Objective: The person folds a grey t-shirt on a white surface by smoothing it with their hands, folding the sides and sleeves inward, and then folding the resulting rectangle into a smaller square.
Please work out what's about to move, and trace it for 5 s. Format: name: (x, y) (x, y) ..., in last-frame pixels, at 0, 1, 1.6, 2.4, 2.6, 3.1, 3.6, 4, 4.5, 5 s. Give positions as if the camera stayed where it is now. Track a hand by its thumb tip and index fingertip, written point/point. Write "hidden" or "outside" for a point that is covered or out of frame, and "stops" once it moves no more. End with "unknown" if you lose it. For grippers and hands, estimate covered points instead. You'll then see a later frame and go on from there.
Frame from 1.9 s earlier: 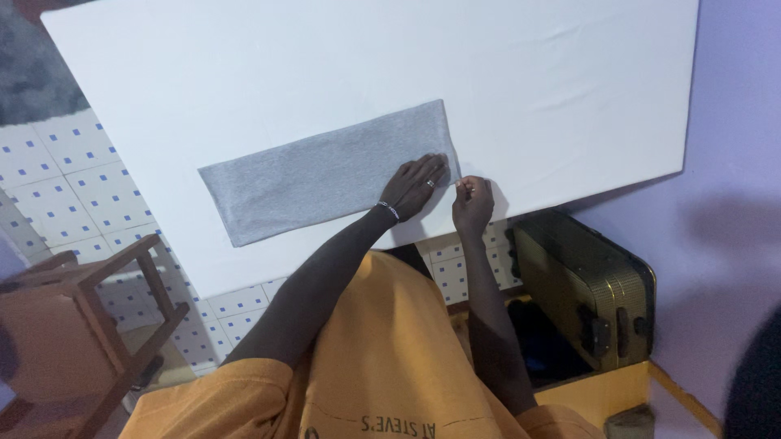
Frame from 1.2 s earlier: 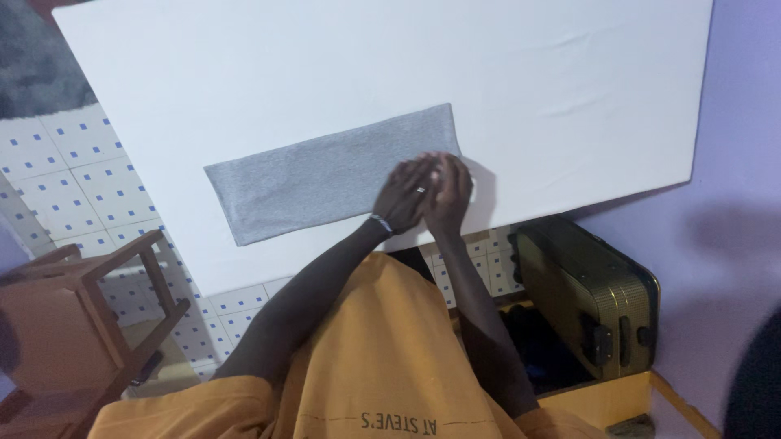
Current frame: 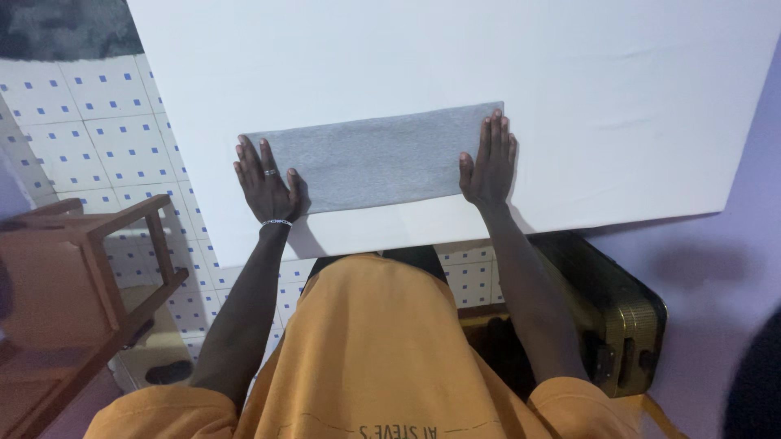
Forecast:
grey t-shirt: (376, 161) (376, 161) (376, 161) (376, 161) (376, 161) (376, 161) (384, 145) (385, 144) (386, 100) (382, 95)
left hand: (289, 168)/(260, 140) (378, 167)/(371, 131) (383, 168)/(367, 129) (333, 167)/(306, 136) (317, 173)/(286, 143) (307, 147)/(301, 118) (300, 129)/(303, 123) (305, 132)/(303, 121) (284, 105)/(282, 95) (297, 146)/(304, 141)
right hand: (465, 151)/(488, 119) (380, 159)/(380, 123) (387, 161)/(392, 124) (447, 152)/(462, 119) (465, 153)/(484, 122) (482, 125)/(485, 97) (478, 107)/(474, 93) (477, 116)/(475, 98) (515, 104)/(514, 83) (489, 135)/(479, 126)

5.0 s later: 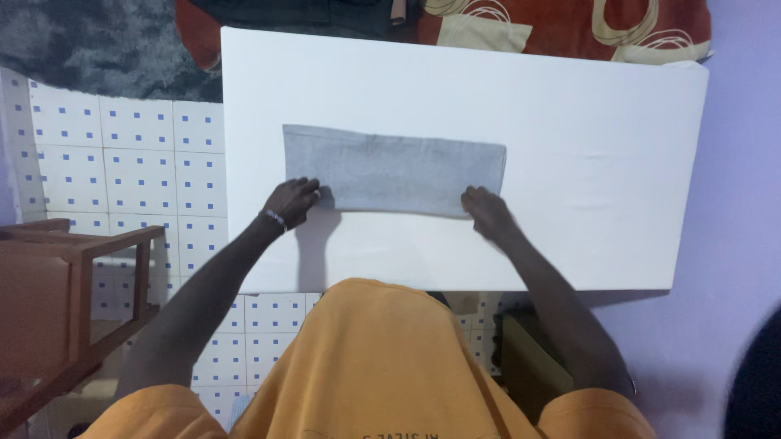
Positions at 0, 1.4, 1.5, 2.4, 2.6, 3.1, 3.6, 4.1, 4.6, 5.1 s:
grey t-shirt: (394, 174) (399, 213) (399, 213) (399, 213) (399, 213) (406, 207) (407, 206) (407, 205) (406, 204) (415, 206)
left hand: (303, 204)/(311, 200) (348, 224)/(341, 191) (347, 223)/(337, 190) (326, 221)/(305, 194) (319, 242)/(291, 225) (313, 241)/(309, 244) (316, 230)/(315, 229) (319, 201)/(312, 206) (319, 192)/(319, 195) (339, 199)/(340, 189)
right hand: (476, 217)/(469, 208) (368, 239)/(364, 212) (368, 238)/(367, 210) (370, 240)/(372, 210) (356, 251)/(354, 226) (342, 265)/(340, 235) (349, 253)/(360, 218) (365, 210)/(367, 197) (374, 191)/(368, 182) (377, 184)/(366, 175)

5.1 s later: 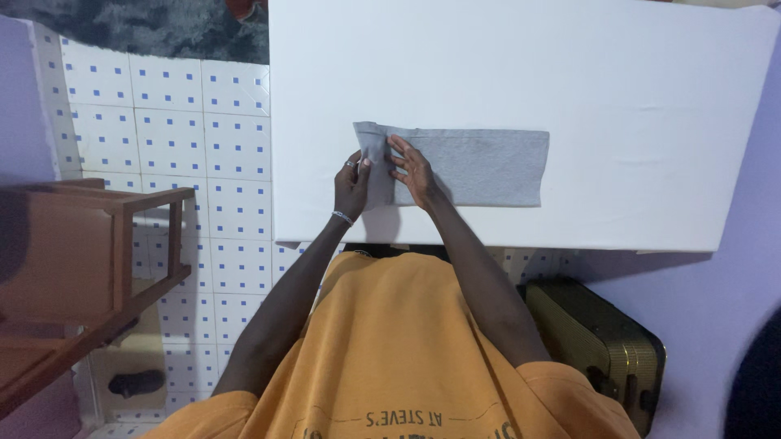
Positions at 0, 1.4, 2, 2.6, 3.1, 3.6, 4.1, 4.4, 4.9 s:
grey t-shirt: (449, 167) (466, 170) (460, 171) (454, 174) (452, 179) stops
left hand: (367, 161)/(367, 150) (401, 181)/(392, 162) (425, 178)/(408, 152) (396, 181)/(393, 147) (375, 141)/(387, 132) (365, 160)/(372, 157) (382, 154)/(369, 150) (388, 155)/(379, 146) (383, 161)/(381, 142)
right hand: (407, 145)/(394, 136) (416, 151)/(404, 139) (426, 165)/(419, 160) (418, 168)/(416, 165) (413, 172)/(411, 164) (391, 183)/(389, 174) (420, 169)/(427, 158) (407, 188)/(431, 166) (414, 212)/(432, 184)

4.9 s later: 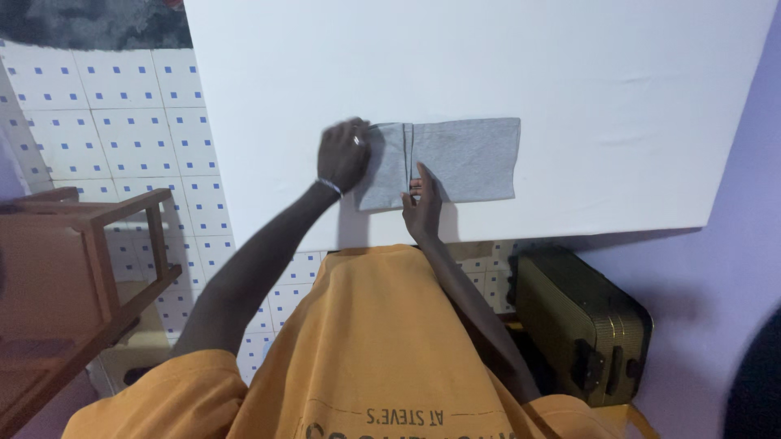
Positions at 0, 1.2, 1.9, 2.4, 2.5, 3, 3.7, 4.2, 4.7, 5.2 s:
grey t-shirt: (438, 162) (429, 149) stops
left hand: (367, 144)/(364, 124) (368, 167)/(366, 132) (369, 164)/(366, 126) (380, 181)/(386, 148) (381, 184)/(390, 152) (379, 187)/(389, 152) (356, 168)/(348, 165) (364, 159)/(348, 164) (369, 161)/(358, 165) (405, 164)/(388, 165)
right hand: (403, 195)/(419, 164) (375, 171)/(390, 138) (376, 167)/(390, 136) (375, 195)/(392, 167) (374, 198)/(391, 172) (373, 202)/(392, 172) (362, 173)/(383, 143) (363, 162)/(392, 141) (383, 156)/(393, 135) (400, 137)/(389, 146)

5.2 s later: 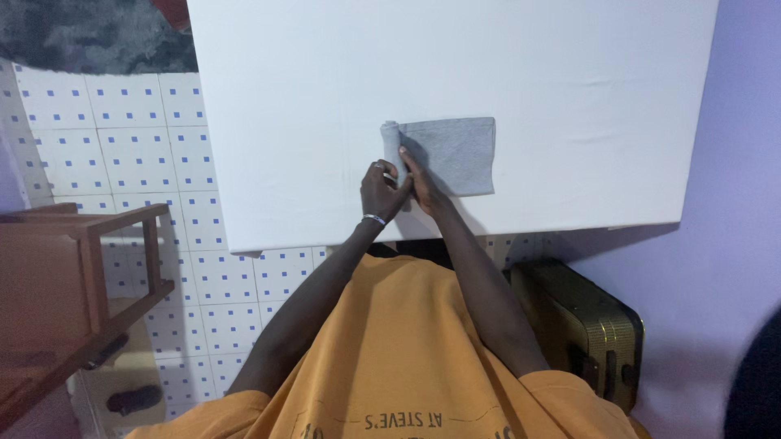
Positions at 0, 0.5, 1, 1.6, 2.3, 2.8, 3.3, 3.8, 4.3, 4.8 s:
grey t-shirt: (438, 159) (434, 159) (418, 161) (410, 173) stops
left hand: (410, 176)/(394, 178) (399, 180)/(398, 164) (392, 179)/(393, 144) (388, 176)/(385, 143) (382, 179)/(383, 145) (385, 185)/(382, 152) (386, 216)/(387, 183) (399, 205)/(392, 171) (412, 183)/(400, 150) (411, 184)/(402, 150)
right hand: (405, 151)/(393, 160) (418, 156)/(420, 151) (408, 162)/(410, 142) (392, 178)/(398, 147) (387, 180)/(399, 150) (390, 186)/(402, 158) (390, 216)/(399, 188) (434, 187)/(452, 169) (448, 168)/(461, 164) (444, 167)/(449, 170)

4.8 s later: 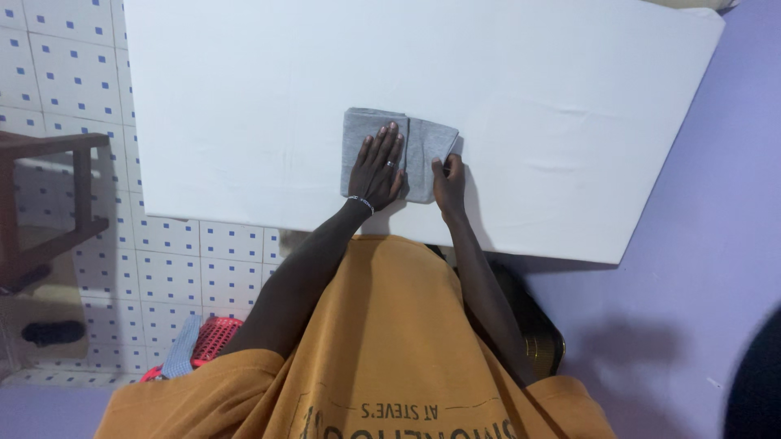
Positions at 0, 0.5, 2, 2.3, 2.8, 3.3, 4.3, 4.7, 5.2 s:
grey t-shirt: (399, 156) (401, 156) (387, 153) (386, 155) (388, 154) (380, 148) (392, 132) stops
left hand: (400, 170)/(397, 133) (401, 171)/(400, 133) (362, 168)/(359, 137) (386, 158)/(370, 152) (381, 135)/(373, 123) (398, 164)/(402, 145) (392, 148)/(388, 112) stops
right hand: (435, 159)/(439, 164) (452, 155)/(448, 160) (381, 172)/(391, 148) (403, 195)/(409, 179) (377, 201)/(379, 178) (373, 204)/(372, 195) (394, 149)/(402, 118) (390, 145)/(399, 112) (392, 144)/(402, 110)

